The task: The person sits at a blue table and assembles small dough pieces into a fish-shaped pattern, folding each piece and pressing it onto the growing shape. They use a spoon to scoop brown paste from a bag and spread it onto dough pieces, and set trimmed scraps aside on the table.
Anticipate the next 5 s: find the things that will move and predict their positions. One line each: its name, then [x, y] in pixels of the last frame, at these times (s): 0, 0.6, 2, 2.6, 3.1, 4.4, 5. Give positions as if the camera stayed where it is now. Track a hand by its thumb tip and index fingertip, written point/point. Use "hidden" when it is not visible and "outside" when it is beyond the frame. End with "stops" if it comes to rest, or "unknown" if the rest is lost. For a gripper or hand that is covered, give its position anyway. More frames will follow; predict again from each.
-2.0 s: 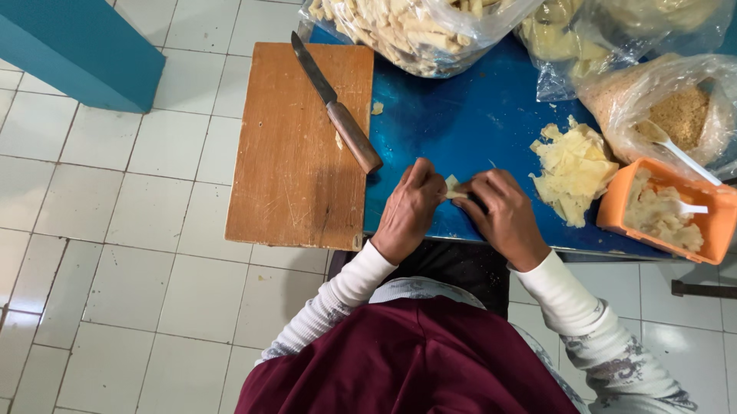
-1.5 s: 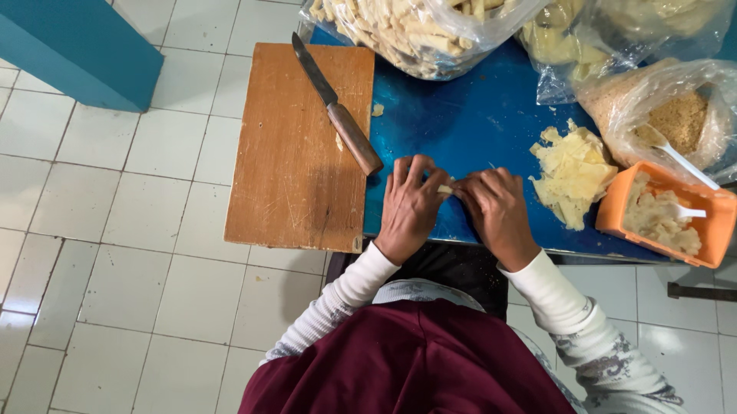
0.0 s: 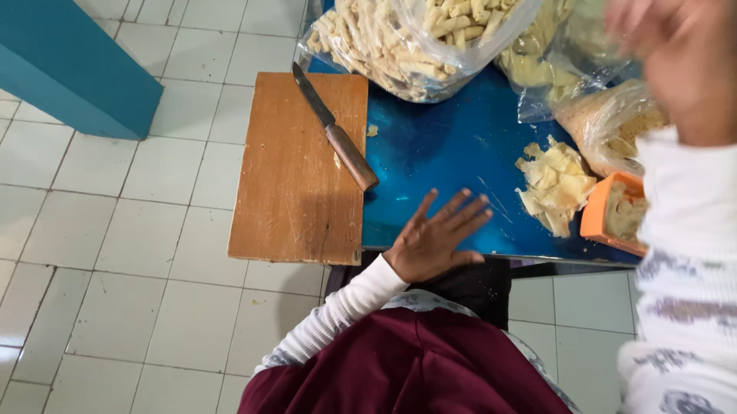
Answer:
clear plastic bag of dough wrappers: [570, 52] [570, 52] outside outside outside outside outside
left hand: [483, 255]/[490, 206] [486, 179]/[483, 151] outside outside outside outside outside/[12, 45]

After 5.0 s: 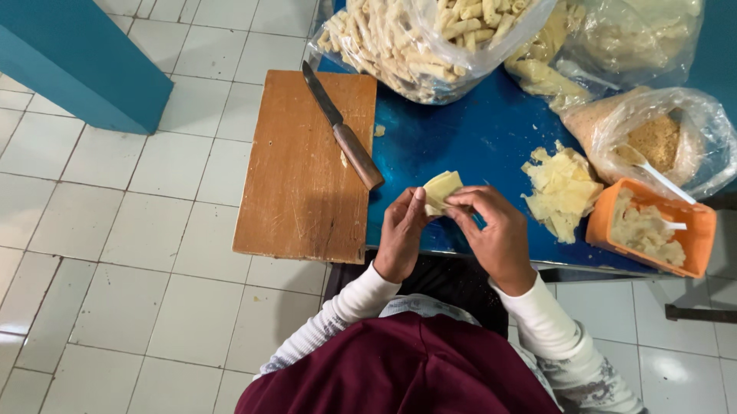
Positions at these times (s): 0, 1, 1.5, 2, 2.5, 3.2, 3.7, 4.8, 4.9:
stack of yellow dough wrappers: [442, 192] [401, 291] [458, 281] [470, 283] [482, 303] [432, 337] [433, 343] [470, 160] [473, 143]
thin dough wrapper: hidden [417, 284] [505, 207] [505, 231] [505, 231] hidden hidden hidden hidden
thin dough wrapper: hidden hidden hidden hidden [524, 227] [475, 249] [502, 104] stops
thin dough wrapper: hidden hidden hidden hidden hidden hidden hidden [501, 151] [515, 128]
left hand: [425, 196]/[437, 197] [394, 300]/[397, 288] [461, 285]/[454, 277] [471, 290]/[461, 283] [474, 302]/[469, 295] [423, 331]/[417, 318] [436, 342]/[423, 332] [461, 166]/[455, 164] [464, 148]/[457, 148]
right hand: [448, 208]/[454, 196] [430, 293]/[424, 292] [528, 224]/[527, 219] [486, 301]/[493, 291] [563, 249]/[559, 243] [468, 296]/[466, 287] [454, 348]/[456, 345] [521, 145]/[519, 148] [539, 122]/[534, 119]

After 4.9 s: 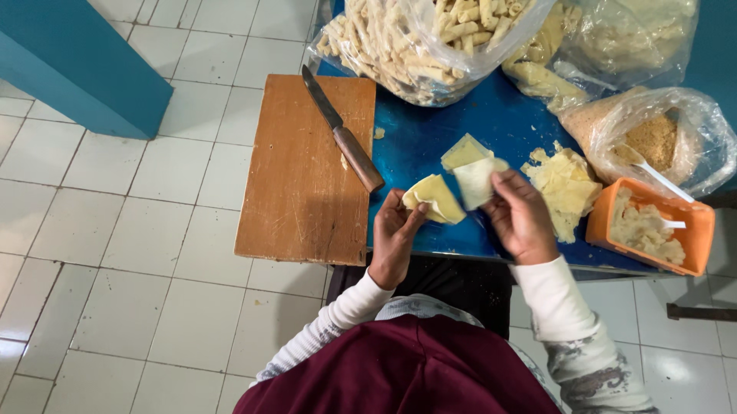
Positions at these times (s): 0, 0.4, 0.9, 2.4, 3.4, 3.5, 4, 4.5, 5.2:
stack of yellow dough wrappers: [434, 199] [412, 178] [376, 272] [429, 367] [377, 222] [363, 230] [409, 178] [418, 205] [404, 166]
thin dough wrapper: [479, 182] [447, 138] [414, 222] hidden hidden hidden hidden hidden hidden
thin dough wrapper: hidden hidden hidden [473, 329] [396, 196] [396, 196] [396, 196] hidden hidden
thin dough wrapper: hidden hidden hidden hidden hidden [382, 229] [485, 133] [457, 185] [244, 149]
left hand: [424, 204]/[419, 202] [406, 183]/[400, 184] [375, 279]/[370, 275] [413, 371]/[421, 351] [370, 226]/[374, 219] [360, 227]/[366, 222] [396, 181]/[400, 183] [407, 209]/[412, 207] [399, 176]/[402, 174]
right hand: [501, 178]/[497, 174] [458, 138]/[458, 135] [420, 244]/[414, 233] [476, 351]/[474, 341] [390, 226]/[390, 225] [392, 225]/[389, 225] [487, 141]/[490, 143] [467, 206]/[462, 201] [413, 178]/[419, 175]

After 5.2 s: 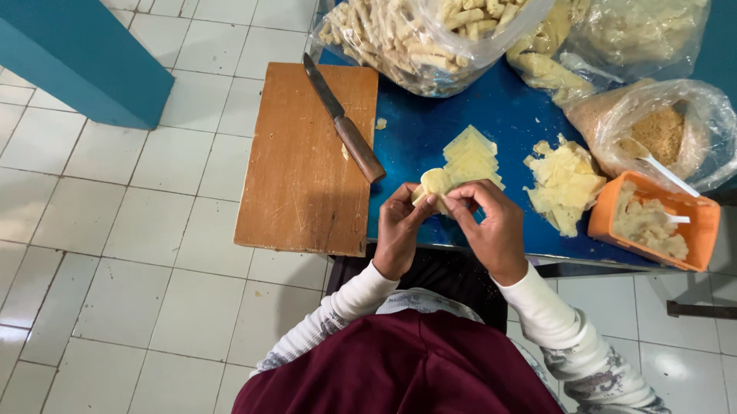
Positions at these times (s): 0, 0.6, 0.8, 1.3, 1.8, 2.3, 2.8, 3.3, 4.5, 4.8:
stack of yellow dough wrappers: [434, 189] [389, 168] [338, 175] [266, 182] [246, 195] [231, 197] [226, 243] [234, 293] [291, 288] [286, 293]
thin dough wrapper: hidden hidden hidden hidden [266, 198] [274, 194] [288, 201] [286, 269] [339, 268] hidden
thin dough wrapper: hidden hidden hidden hidden hidden hidden hidden hidden [358, 251] [337, 280]
left hand: [428, 198]/[430, 196] [387, 176]/[390, 171] [337, 185]/[343, 180] [263, 184]/[265, 182] [242, 194]/[242, 194] [225, 196]/[229, 196] [218, 243]/[222, 243] [215, 294]/[228, 289] [274, 285]/[282, 283] [269, 291]/[279, 291]
right hand: [446, 204]/[452, 200] [401, 176]/[403, 175] [337, 188]/[345, 177] [279, 182]/[281, 181] [263, 193]/[266, 193] [273, 193]/[272, 188] [290, 212]/[291, 208] [278, 292]/[270, 283] [366, 266]/[365, 263] [338, 300]/[333, 293]

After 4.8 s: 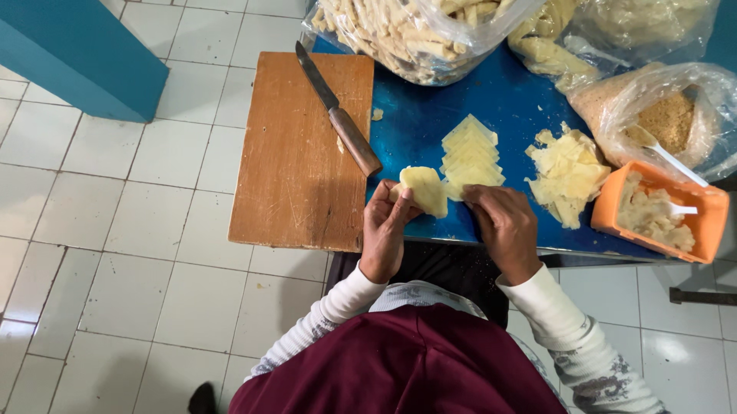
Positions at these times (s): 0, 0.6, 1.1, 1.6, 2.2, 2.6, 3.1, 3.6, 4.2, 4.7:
stack of yellow dough wrappers: [423, 191] [405, 205] [374, 236] [366, 220] [367, 241] [362, 295] [346, 293] [349, 286] [348, 286] [367, 294]
thin dough wrapper: [471, 181] [416, 199] [416, 199] hidden hidden hidden hidden hidden hidden hidden
thin dough wrapper: hidden hidden [416, 217] [432, 202] [419, 227] stops
left hand: [406, 188]/[412, 190] [390, 207]/[400, 206] [372, 228]/[368, 225] [361, 219]/[360, 215] [354, 237]/[361, 236] [370, 296]/[367, 286] [352, 298]/[348, 284] [354, 291]/[352, 276] [348, 287]/[346, 280] [354, 296]/[353, 287]
right hand: [472, 203]/[469, 193] [410, 211]/[414, 205] [420, 224]/[416, 221] [431, 224]/[425, 220] [383, 261]/[386, 246] [379, 300]/[382, 295] [371, 296]/[365, 289] [364, 288]/[366, 283] [368, 288]/[369, 287] [467, 276]/[459, 272]

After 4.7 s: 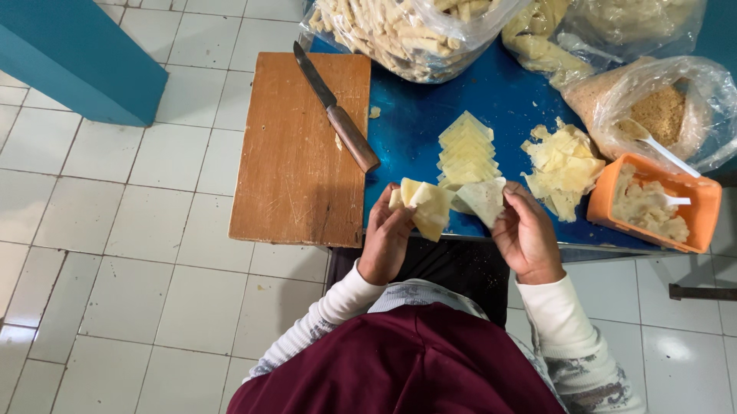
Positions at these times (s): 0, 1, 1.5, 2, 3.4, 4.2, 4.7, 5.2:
stack of yellow dough wrappers: [424, 206] [464, 227] [450, 230] [442, 232] [444, 243] [333, 227] [299, 244] [299, 244]
thin dough wrapper: [484, 199] [526, 221] [492, 223] [492, 223] hidden hidden hidden hidden
thin dough wrapper: hidden hidden [471, 231] [522, 201] [474, 222] hidden hidden hidden
thin dough wrapper: hidden hidden hidden hidden hidden [455, 241] [441, 253] [446, 255]
left hand: [412, 207]/[410, 200] [444, 226]/[455, 222] [445, 226]/[454, 216] [437, 230]/[434, 219] [451, 247]/[443, 240] [318, 231]/[299, 204] [436, 301]/[441, 266] [437, 303]/[444, 269]
right hand: [512, 196]/[504, 192] [510, 241]/[509, 228] [478, 228]/[476, 227] [525, 207]/[525, 204] [465, 250]/[459, 247] [465, 264]/[459, 255] [451, 290]/[444, 279] [453, 297]/[452, 286]

